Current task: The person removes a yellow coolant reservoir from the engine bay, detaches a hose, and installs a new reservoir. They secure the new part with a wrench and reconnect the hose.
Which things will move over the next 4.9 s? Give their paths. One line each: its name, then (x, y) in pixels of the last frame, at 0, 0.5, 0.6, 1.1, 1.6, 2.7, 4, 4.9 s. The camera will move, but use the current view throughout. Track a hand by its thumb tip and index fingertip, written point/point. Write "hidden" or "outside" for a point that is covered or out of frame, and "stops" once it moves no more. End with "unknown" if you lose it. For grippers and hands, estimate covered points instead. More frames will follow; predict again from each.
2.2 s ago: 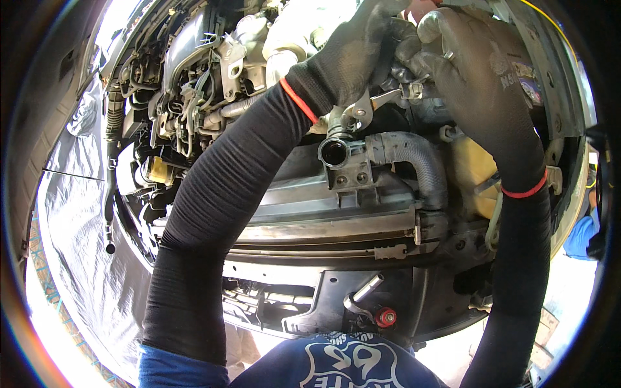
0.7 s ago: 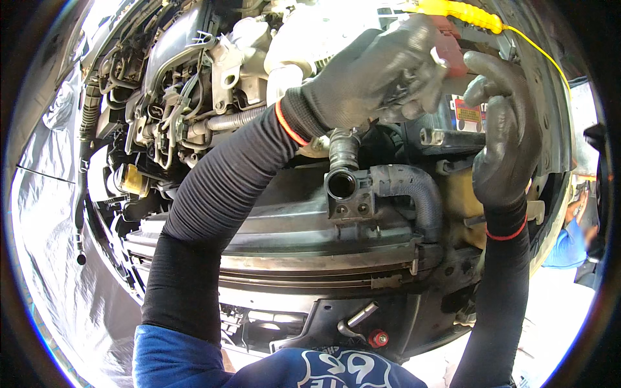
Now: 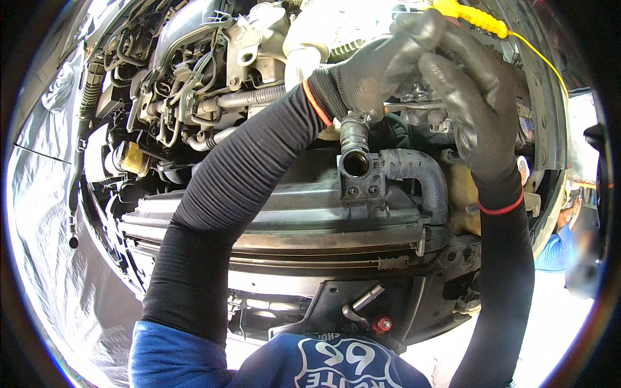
metal pliers: (383, 107) (375, 100) (376, 99) (371, 91) (364, 89) (386, 102) (383, 109) (384, 115)
left hand: (419, 48)/(434, 37) (327, 3)/(372, 10) (345, 5)/(363, 11) (335, 60)/(318, 26) (346, 72)/(335, 85) (337, 119)/(328, 109) (333, 124)/(330, 112) (343, 120)/(338, 109)
right hand: (434, 77)/(417, 29) (397, 77)/(368, 21) (424, 53)/(381, 3) (443, 43)/(397, 33) (424, 31)/(398, 35) outside/(404, 24) outside/(409, 14) outside/(401, 6)

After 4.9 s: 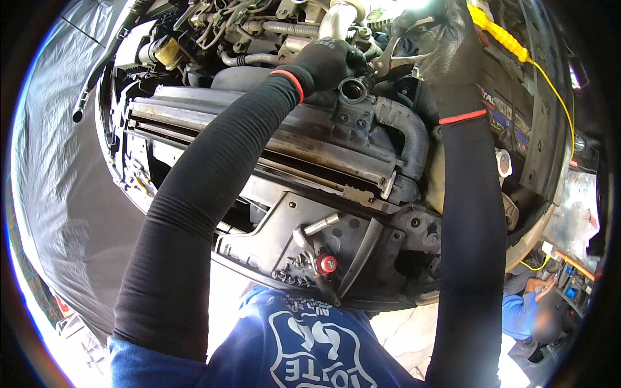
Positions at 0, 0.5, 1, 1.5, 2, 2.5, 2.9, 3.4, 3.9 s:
metal pliers: (388, 61) (388, 56) (376, 47) (375, 39) (374, 43) (336, 33) (198, 198) (139, 148) (134, 160)
left hand: (359, 73)/(359, 65) (355, 72)/(353, 61) (342, 97)/(351, 90) (368, 95)/(378, 79) (349, 86)/(358, 72) (301, 86)/(296, 4) (200, 227)/(189, 208) (133, 162)/(131, 150) (119, 190)/(120, 184)
right hand: outside outside outside/(384, 20) outside outside/(397, 0) unknown

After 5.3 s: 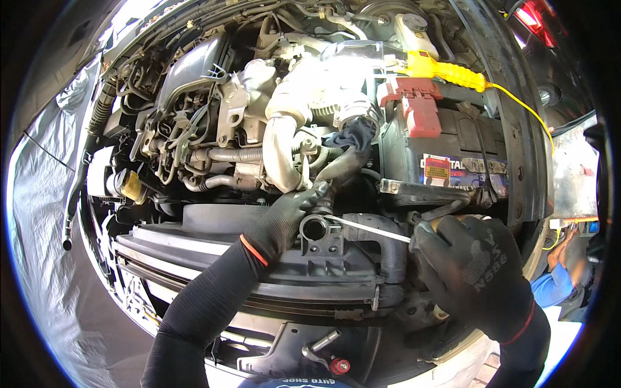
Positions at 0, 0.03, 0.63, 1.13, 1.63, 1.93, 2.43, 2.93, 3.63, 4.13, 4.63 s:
long flat screwdriver: (393, 236) (393, 236) (370, 245) (383, 232) (404, 215) (384, 202) (390, 219) (403, 234) (373, 256) (385, 228) (367, 242)
left hand: (319, 186)/(330, 194) (319, 187)/(330, 194) (318, 177)/(331, 183) (335, 173)/(344, 177) (340, 164)/(336, 170) (350, 169)/(340, 171) (350, 171)/(347, 172) (354, 174)/(362, 182) (328, 191)/(335, 189) (322, 178)/(334, 184) (331, 186)/(343, 190)
right hand: (432, 260)/(430, 235) (431, 262)/(430, 237) (395, 297)/(408, 260) (410, 279)/(396, 248) (441, 250)/(410, 221) (445, 233)/(412, 206) (432, 254)/(403, 221) (444, 272)/(433, 250) (379, 329)/(385, 280) (412, 255)/(404, 231) (383, 297)/(376, 253)

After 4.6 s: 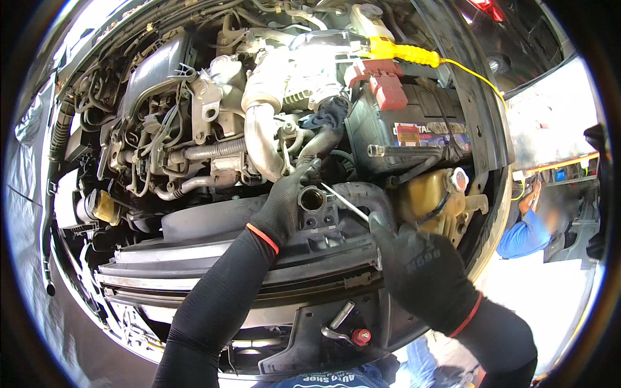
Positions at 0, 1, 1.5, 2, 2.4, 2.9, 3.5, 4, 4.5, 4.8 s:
long flat screwdriver: (359, 212) (357, 209) (356, 207) (352, 202) (404, 247) (322, 340) (328, 343) hidden hidden hidden
black rubber coolant hose: (320, 145) (320, 145) (320, 145) (320, 145) (320, 145) (320, 145) (304, 149) (309, 154) (318, 148) (320, 145)
left hand: (311, 170)/(321, 173) (289, 204)/(305, 185) (282, 210)/(296, 185) (276, 198)/(292, 178) (274, 181)/(285, 167) (259, 351)/(244, 334) (262, 210)/(264, 192) (309, 160)/(326, 159) (316, 164)/(331, 160) (317, 168)/(321, 170)
right hand: (390, 255)/(374, 217) (384, 194)/(381, 185) (385, 249)/(393, 248) (387, 238)/(384, 225) (446, 280)/(447, 256) (354, 351)/(342, 340) (310, 145)/(313, 133) (319, 153)/(307, 149) (332, 215)/(348, 190) (324, 210)/(331, 189)

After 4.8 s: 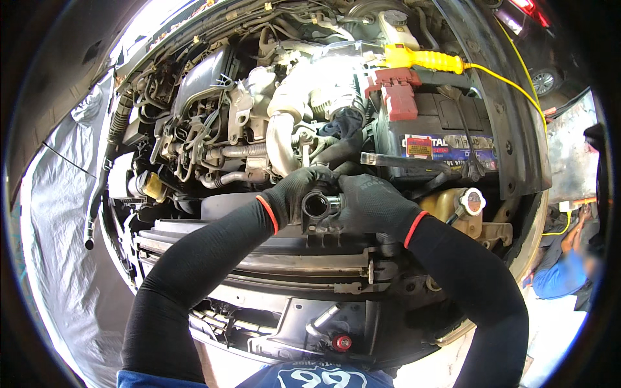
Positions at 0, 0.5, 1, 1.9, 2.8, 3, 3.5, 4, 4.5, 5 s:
black rubber coolant hose: (337, 153) (328, 151) (336, 155) (345, 153) (336, 158) (337, 153) (331, 156) (331, 177) (337, 179) (337, 182)
black plastic coolant filler neck: (316, 206) (305, 199) (313, 205) (339, 198) (335, 203) (331, 202) (329, 206) (334, 206) stops
left hand: (333, 174)/(339, 177) (330, 174)/(332, 179) (322, 196)/(335, 184) (323, 186)/(323, 187) (321, 201)/(321, 193) (318, 198)/(319, 190) (318, 206)/(317, 196) (338, 224)/(316, 204) (333, 220)/(310, 207) (330, 221)/(311, 211)
right hand: (335, 215)/(348, 197) (324, 220)/(345, 199) (346, 177)/(340, 169) (346, 143)/(338, 147) (336, 152)/(327, 159) (333, 153)/(327, 157) (330, 145)/(335, 153) (330, 174)/(316, 166) (338, 178)/(321, 168) (335, 179)/(323, 170)

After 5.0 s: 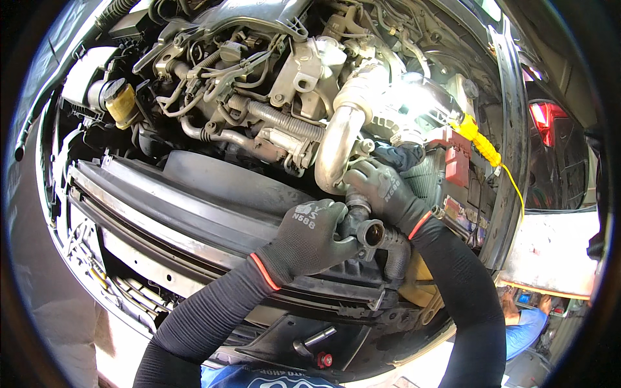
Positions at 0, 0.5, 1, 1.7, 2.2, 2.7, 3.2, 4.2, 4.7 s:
black rubber coolant hose: (357, 199) (372, 189) (376, 184) (385, 191) (392, 186) (393, 154) (386, 125) (382, 139) (382, 139)
black plastic coolant filler neck: (370, 234) (369, 248) (367, 251) (363, 246) (369, 246) (366, 244) (368, 243) (356, 205) (356, 202)
left hand: (352, 242)/(336, 224) (350, 253)/(341, 230) (343, 257)/(337, 230) (343, 254)/(334, 231) (351, 253)/(338, 232) (348, 253)/(338, 223) (352, 253)/(337, 222) (340, 215)/(341, 202) (344, 213)/(347, 198)
right hand: (353, 195)/(347, 180) (365, 197)/(358, 171) (372, 180)/(377, 164) (374, 200)/(388, 177) (388, 198)/(402, 178) (380, 153)/(399, 150) (374, 135)/(384, 127) (437, 305)/(449, 292) (416, 284)/(433, 265)

